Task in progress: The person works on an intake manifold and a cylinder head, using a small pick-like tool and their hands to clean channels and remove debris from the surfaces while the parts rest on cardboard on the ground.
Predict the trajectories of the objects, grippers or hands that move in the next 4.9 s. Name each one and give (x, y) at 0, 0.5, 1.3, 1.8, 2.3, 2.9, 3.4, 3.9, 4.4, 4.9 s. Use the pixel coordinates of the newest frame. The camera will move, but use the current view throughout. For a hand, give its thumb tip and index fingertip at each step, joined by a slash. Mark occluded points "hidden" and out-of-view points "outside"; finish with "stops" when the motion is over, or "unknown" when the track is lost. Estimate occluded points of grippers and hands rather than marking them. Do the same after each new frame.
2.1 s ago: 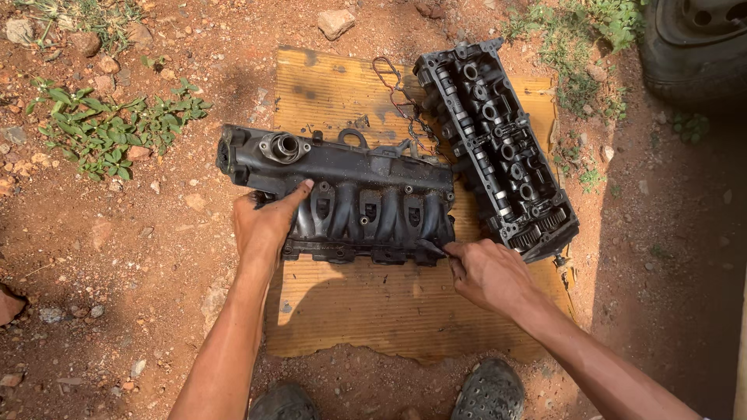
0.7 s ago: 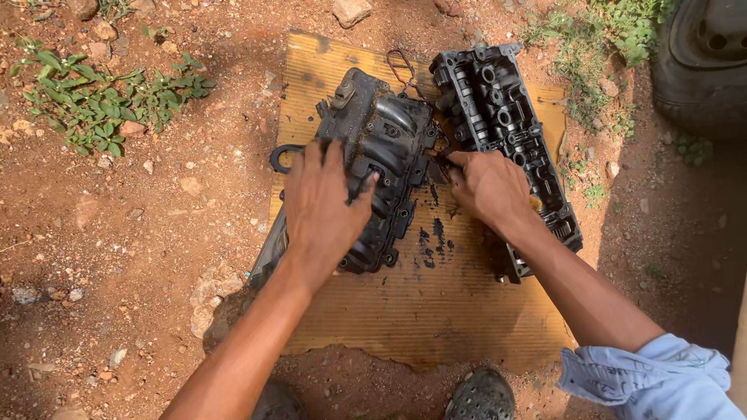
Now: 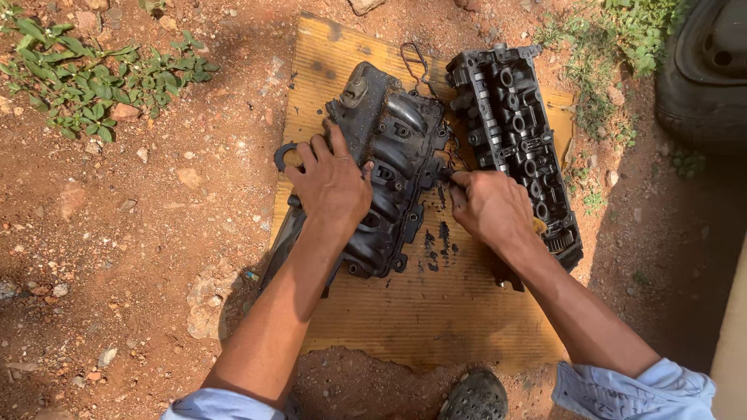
black plastic intake manifold: (364, 187) (364, 196) (371, 192) (372, 194) (371, 196) (359, 209) (355, 210) (360, 199) stops
scraper knife with yellow handle: (453, 178) (447, 216) (459, 141) (457, 169) (464, 149) (442, 145) (447, 161) (439, 182) (437, 171) (438, 204)
left hand: (373, 173)/(327, 128) (369, 180)/(320, 137) (390, 165)/(322, 131) (390, 166)/(324, 135) (390, 169)/(327, 138) (362, 176)/(308, 163) (360, 174)/(302, 162) (363, 162)/(307, 152) (363, 158)/(306, 145) (365, 155)/(310, 148)
right hand: (462, 196)/(459, 180) (454, 227)/(444, 217) (464, 168)/(459, 143) (465, 180)/(456, 158) (478, 168)/(469, 148) (451, 158)/(443, 143) (454, 180)/(445, 166) (452, 198)/(441, 177) (452, 179)/(443, 161) (444, 209)/(438, 195)

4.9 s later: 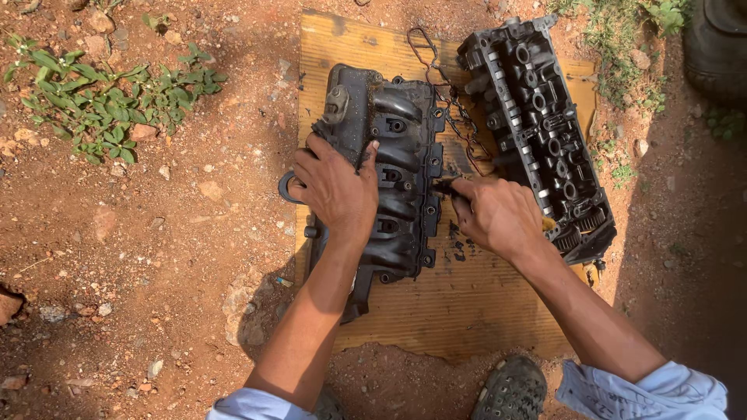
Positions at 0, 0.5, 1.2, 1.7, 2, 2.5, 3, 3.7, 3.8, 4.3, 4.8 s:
scraper knife with yellow handle: (453, 190) (454, 203) (450, 229) (455, 236) (452, 205) (460, 215) (462, 244) (450, 230) (453, 225) (452, 165) (448, 140)
left hand: (375, 146)/(318, 143) (377, 148)/(317, 145) (377, 147)/(315, 145) (377, 148)/(317, 146) (377, 149)/(317, 145) (374, 148)/(312, 145) (373, 146)/(311, 141) (376, 145)/(327, 149) (379, 147)/(330, 154) (374, 140)/(329, 150) (375, 144)/(324, 150)
right hand: (459, 195)/(452, 181) (460, 220)/(461, 214) (458, 235)/(453, 225) (455, 240)/(449, 229) (460, 216)/(460, 211) (461, 221)/(465, 224) (467, 251)/(469, 249) (445, 239)/(433, 221) (450, 236)/(439, 214) (452, 194)/(445, 172) (461, 163)/(453, 154)

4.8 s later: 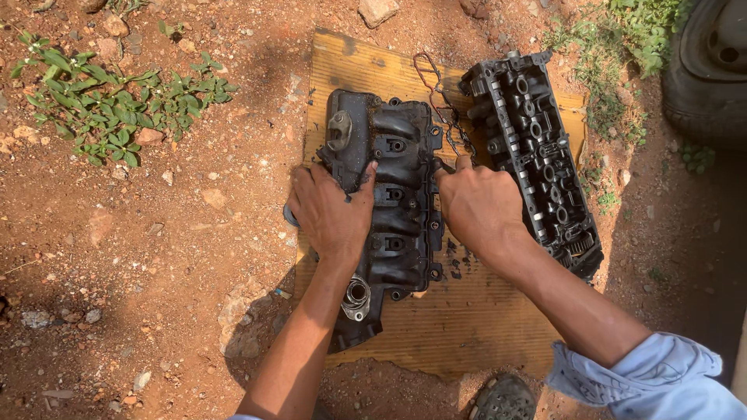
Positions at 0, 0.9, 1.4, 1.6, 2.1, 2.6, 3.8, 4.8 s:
scraper knife with yellow handle: (445, 169) (429, 181) (430, 173) (418, 165) (422, 171) (422, 164) (404, 140) (427, 119)
left hand: (375, 170)/(324, 173) (370, 165)/(323, 171) (368, 165)/(326, 173) (371, 166)/(329, 171) (368, 165)/(326, 169) (354, 160)/(327, 172) (341, 159)/(323, 169) (335, 159)/(319, 170)
right hand: (457, 191)/(450, 182) (433, 193)/(429, 175) (429, 188)/(427, 166) (422, 188)/(420, 165) (437, 198)/(430, 169) (439, 188)/(425, 160) (421, 161)/(403, 145) (428, 140)/(419, 123)

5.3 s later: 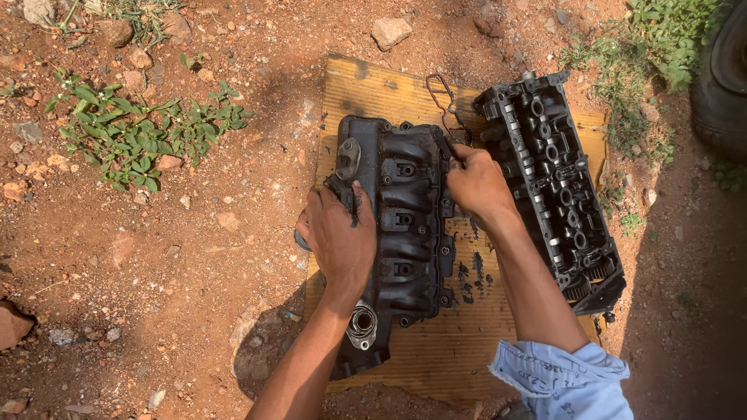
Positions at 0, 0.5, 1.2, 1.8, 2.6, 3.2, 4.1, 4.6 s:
scraper knife with yellow handle: (454, 153) (440, 160) (454, 129) (449, 128) (440, 156) (450, 144) (445, 170) (449, 150)
right hand: (452, 168)/(445, 156) (451, 169)/(445, 151) (475, 129)/(490, 140) (464, 128)/(484, 135) (442, 169)/(441, 152) (456, 161)/(449, 135) (452, 185)/(446, 168) (463, 162)/(468, 170)

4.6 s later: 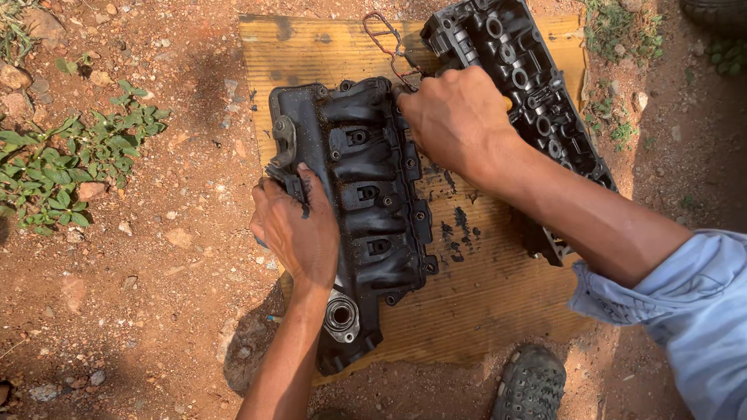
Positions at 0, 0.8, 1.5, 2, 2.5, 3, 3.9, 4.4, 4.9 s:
scraper knife with yellow handle: (404, 103) (422, 77) (403, 95) (404, 106) (400, 116) (399, 125) (385, 169) (460, 212) (470, 219)
right hand: (421, 112)/(430, 120) (401, 105)/(428, 113) (433, 121)/(409, 95) (422, 122)/(405, 102) (412, 133)/(402, 115) (404, 146)/(396, 119) (382, 157)/(367, 133) (472, 255)/(461, 232) (490, 244)/(472, 227)

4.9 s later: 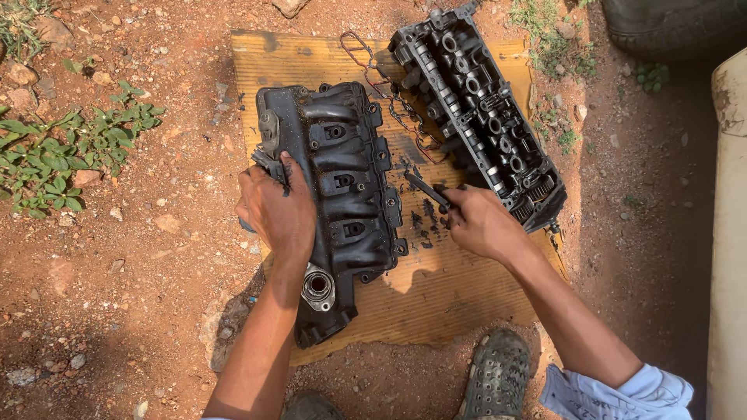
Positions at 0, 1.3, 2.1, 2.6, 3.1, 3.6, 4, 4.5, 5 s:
scraper knife with yellow handle: (441, 199) (429, 174) (384, 126) (351, 133) (360, 127) (382, 160) (394, 127) (416, 195) (419, 203)
right hand: (460, 220)/(445, 207) (433, 202)/(424, 173) (382, 118)/(373, 125) (360, 150)/(355, 139) (364, 145)/(360, 136) (394, 181)/(385, 159) (413, 151)/(401, 139) (437, 197)/(418, 180) (442, 229)/(428, 215)

